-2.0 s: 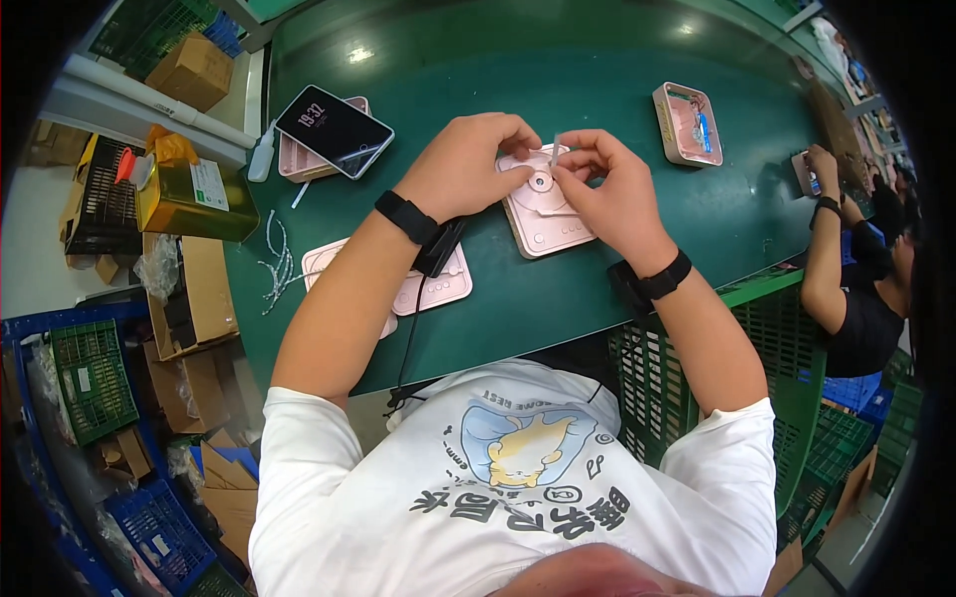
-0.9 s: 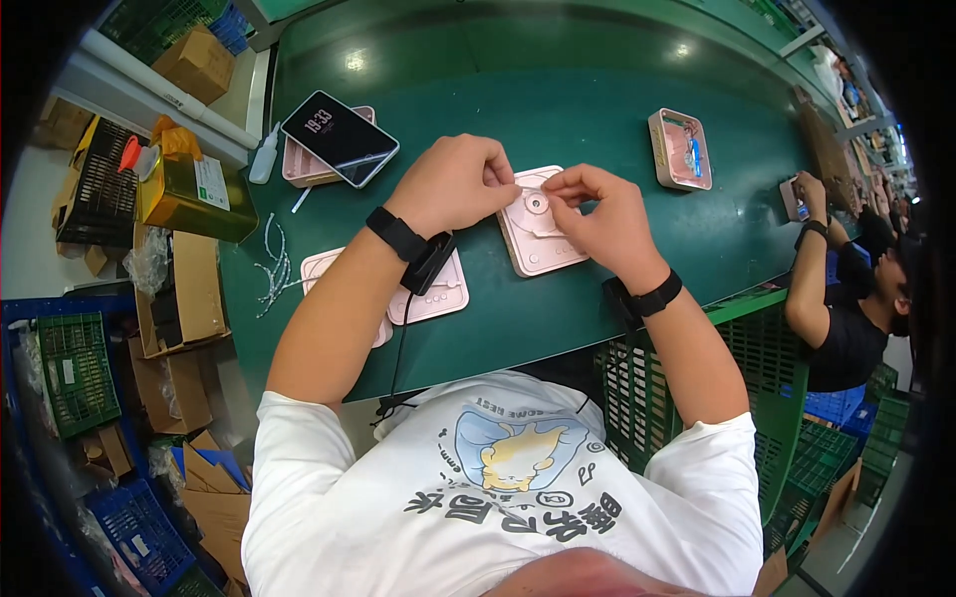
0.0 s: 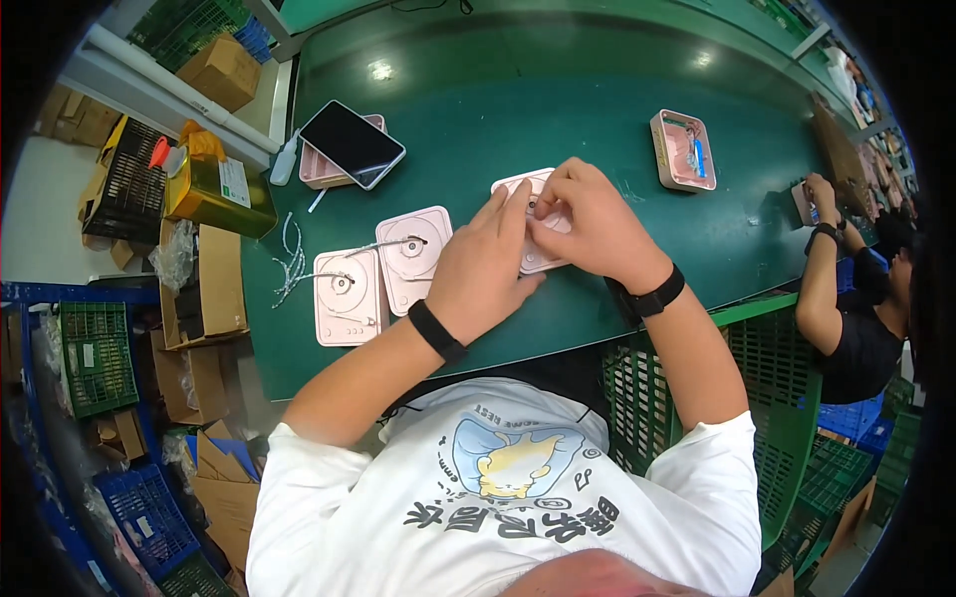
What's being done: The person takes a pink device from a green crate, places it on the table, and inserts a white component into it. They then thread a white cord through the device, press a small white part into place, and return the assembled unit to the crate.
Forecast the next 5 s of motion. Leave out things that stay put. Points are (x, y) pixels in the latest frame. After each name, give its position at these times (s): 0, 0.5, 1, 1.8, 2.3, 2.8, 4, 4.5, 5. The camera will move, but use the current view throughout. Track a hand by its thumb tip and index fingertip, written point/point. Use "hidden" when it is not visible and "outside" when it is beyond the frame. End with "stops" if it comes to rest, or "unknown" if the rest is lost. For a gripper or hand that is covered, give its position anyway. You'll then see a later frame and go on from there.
pink square device housing: (533, 221) (538, 218) (541, 220) (540, 220) (539, 222) (536, 228) (533, 221) (497, 196) (621, 132)
pink square device housing: (415, 255) (415, 255) (415, 255) (415, 255) (415, 255) (415, 255) (415, 255) (415, 255) (432, 269)
left hand: (535, 269)/(529, 185) (514, 264)/(524, 185) (516, 266)/(533, 204) (517, 258)/(535, 209) (517, 259)/(536, 202) (531, 243)/(531, 225) (528, 244)/(523, 173) (437, 176)/(471, 180) (402, 297)/(390, 211)
right hand: (540, 220)/(543, 207) (541, 224)/(550, 222) (557, 216)/(560, 203) (544, 206)/(559, 192) (546, 210)/(558, 196) (558, 217)/(565, 213) (563, 186)/(560, 153) (517, 239)/(509, 175) (595, 143)/(620, 126)

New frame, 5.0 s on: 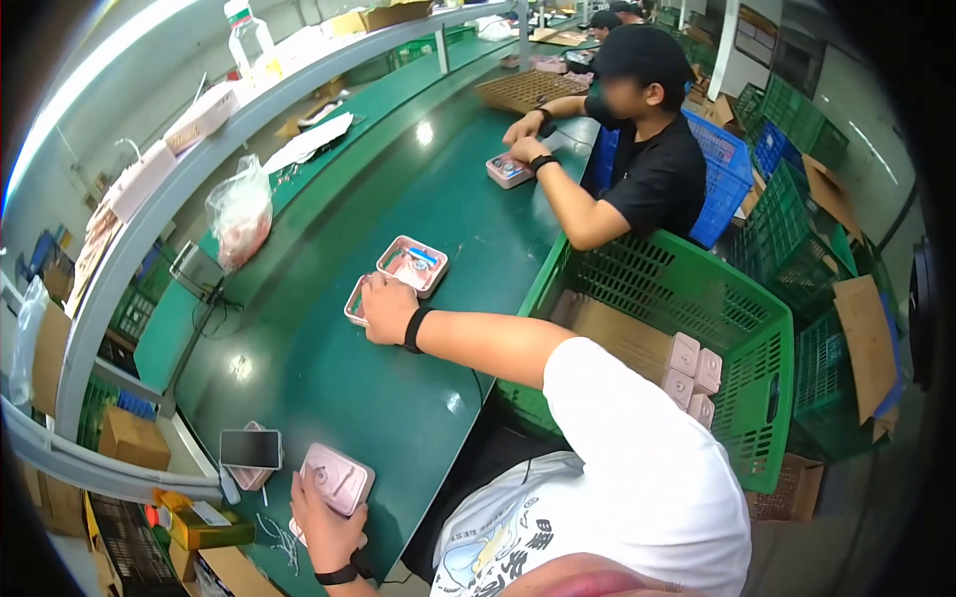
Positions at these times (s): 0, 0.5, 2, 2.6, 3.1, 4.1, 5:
pink square device housing: (373, 301) (421, 250) stops
pink square device housing: (338, 481) (378, 439) (376, 430) (375, 430) (377, 429) (381, 429) (373, 435)
left hand: (363, 511)/(307, 469) (389, 473)/(322, 409) (377, 419)/(371, 409) (373, 420)/(367, 409) (374, 421)/(368, 409) (361, 423)/(354, 418) (386, 448)/(385, 450)
right hand: (376, 318)/(379, 292) (368, 426)/(353, 400) (403, 409)/(398, 403) (399, 412)/(398, 403) (399, 409)/(387, 399) (389, 418)/(375, 411) (406, 413)/(380, 421)

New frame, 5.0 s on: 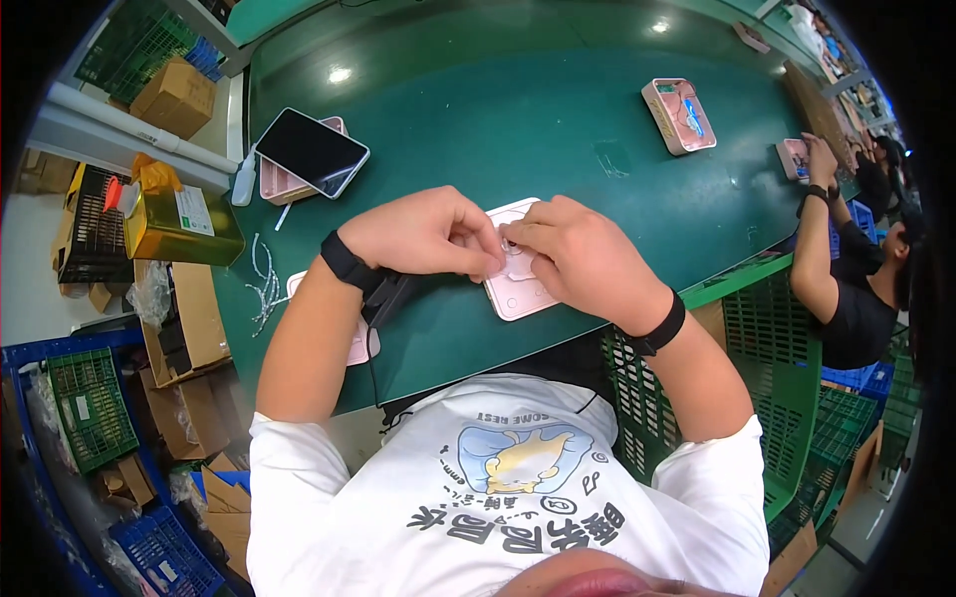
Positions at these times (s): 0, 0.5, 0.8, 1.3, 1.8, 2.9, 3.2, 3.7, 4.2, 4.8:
pink square device housing: (521, 261) (515, 261) (517, 257) (510, 260) (497, 240) (521, 263) stops
left hand: (493, 270)/(486, 271) (489, 231)/(485, 225) (481, 255)/(473, 243) (478, 242)/(473, 237) (481, 232)/(484, 215) (509, 255)/(499, 222) (511, 246)/(504, 227) (504, 239)/(496, 230) (494, 242)/(483, 234) (483, 236)/(472, 218)
right hand: (545, 250)/(509, 233) (539, 254)/(505, 235) (542, 251)/(507, 232) (532, 252)/(499, 228) (486, 275)/(494, 257) (542, 258)/(543, 247) (549, 252)/(546, 237) (548, 258)/(534, 238) (542, 259)/(524, 234) (534, 254)/(514, 234)

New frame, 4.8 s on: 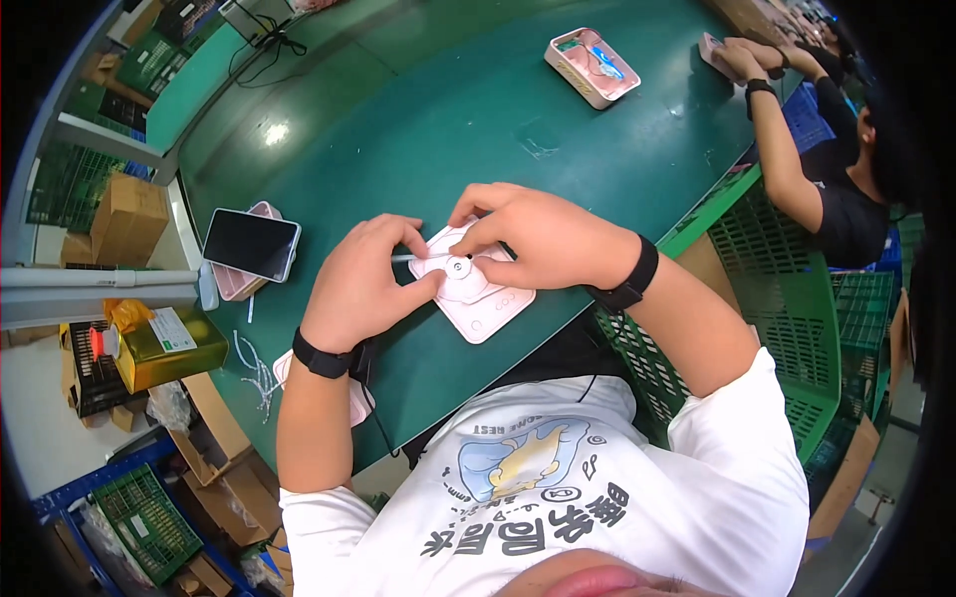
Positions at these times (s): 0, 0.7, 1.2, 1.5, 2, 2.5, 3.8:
pink square device housing: (471, 281) (471, 284) (474, 283) (472, 281) (471, 279) (472, 280) (456, 245)
left hand: (431, 270)/(415, 255) (441, 284)/(424, 276) (449, 264)/(444, 258) (456, 268)/(456, 259) (458, 280)/(458, 262) (459, 284)/(459, 266) (454, 252)/(449, 248)
right hand: (487, 269)/(461, 256) (492, 261)/(462, 253) (493, 251)/(466, 250) (493, 277)/(486, 263) (492, 279)/(497, 262) (495, 273)/(498, 256) (487, 255)/(484, 231)

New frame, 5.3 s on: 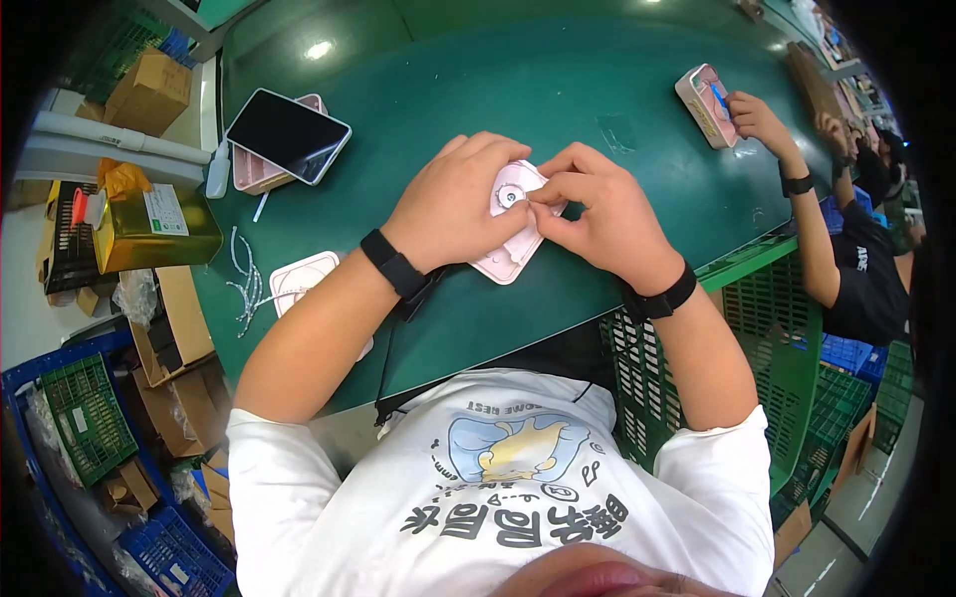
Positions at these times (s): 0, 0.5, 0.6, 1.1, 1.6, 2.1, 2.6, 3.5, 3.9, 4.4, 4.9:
pink square device housing: (505, 222) (498, 209) (503, 194) (721, 121) stops
pink square device housing: (312, 300) (312, 300) (312, 300) (323, 313) (499, 194) (496, 213) (490, 215) (493, 216) (492, 217) (487, 213) (474, 221)
left hand: (517, 209)/(517, 147) (471, 122)/(516, 146) (460, 109)/(504, 138) (339, 352)/(315, 253) (501, 234)/(478, 123) (468, 196)/(467, 150) (468, 199)/(470, 157) (461, 199)/(465, 165) (465, 199)/(467, 167) (465, 198)/(470, 168) (445, 197)/(434, 191)
right hand: (540, 212)/(538, 200) (511, 227)/(511, 123) (516, 214)/(518, 104) (688, 106)/(734, 106) (518, 178)/(516, 146) (520, 189)/(520, 171) (514, 209)/(513, 192) (508, 210)/(508, 197) (505, 203)/(500, 179) (499, 206)/(487, 182) (500, 216)/(474, 187)

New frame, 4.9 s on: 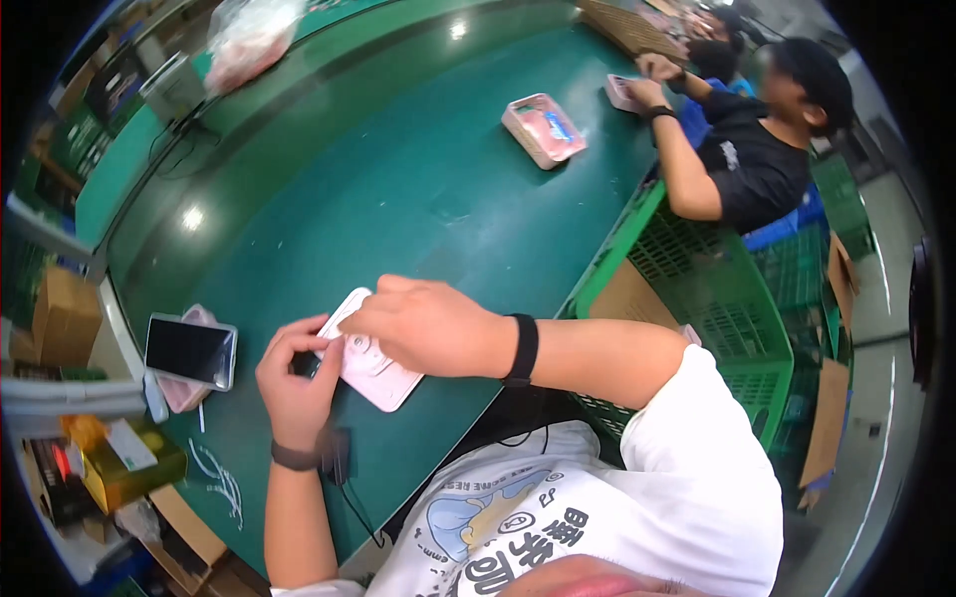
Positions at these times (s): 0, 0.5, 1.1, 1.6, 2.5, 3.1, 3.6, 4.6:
pink square device housing: (372, 349) (384, 342) (383, 343) (378, 334) (399, 343) (391, 348) (393, 345) (379, 326)
left hand: (340, 339)/(329, 338) (363, 339)/(353, 342) (358, 327)/(354, 318) (364, 321)/(363, 311) (378, 331)/(380, 321) (385, 345)/(372, 326) (380, 337)/(369, 316) (382, 345)/(370, 328)
right hand: (390, 334)/(356, 323) (403, 316)/(367, 314) (401, 325)/(370, 326) (380, 362)/(381, 343) (422, 330)/(414, 321) (404, 336)/(401, 317) (398, 333)/(393, 316) (413, 319)/(405, 313)

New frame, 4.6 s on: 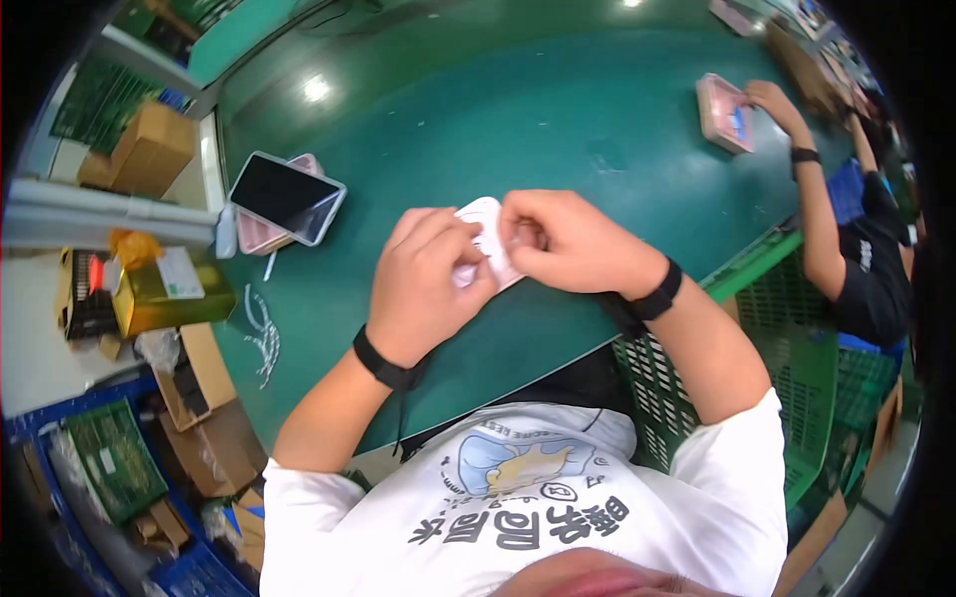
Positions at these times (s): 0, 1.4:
pink square device housing: (481, 246) (677, 117)
left hand: (478, 267)/(472, 246) (453, 198)/(495, 212)
right hand: (518, 251)/(512, 243) (656, 118)/(693, 106)

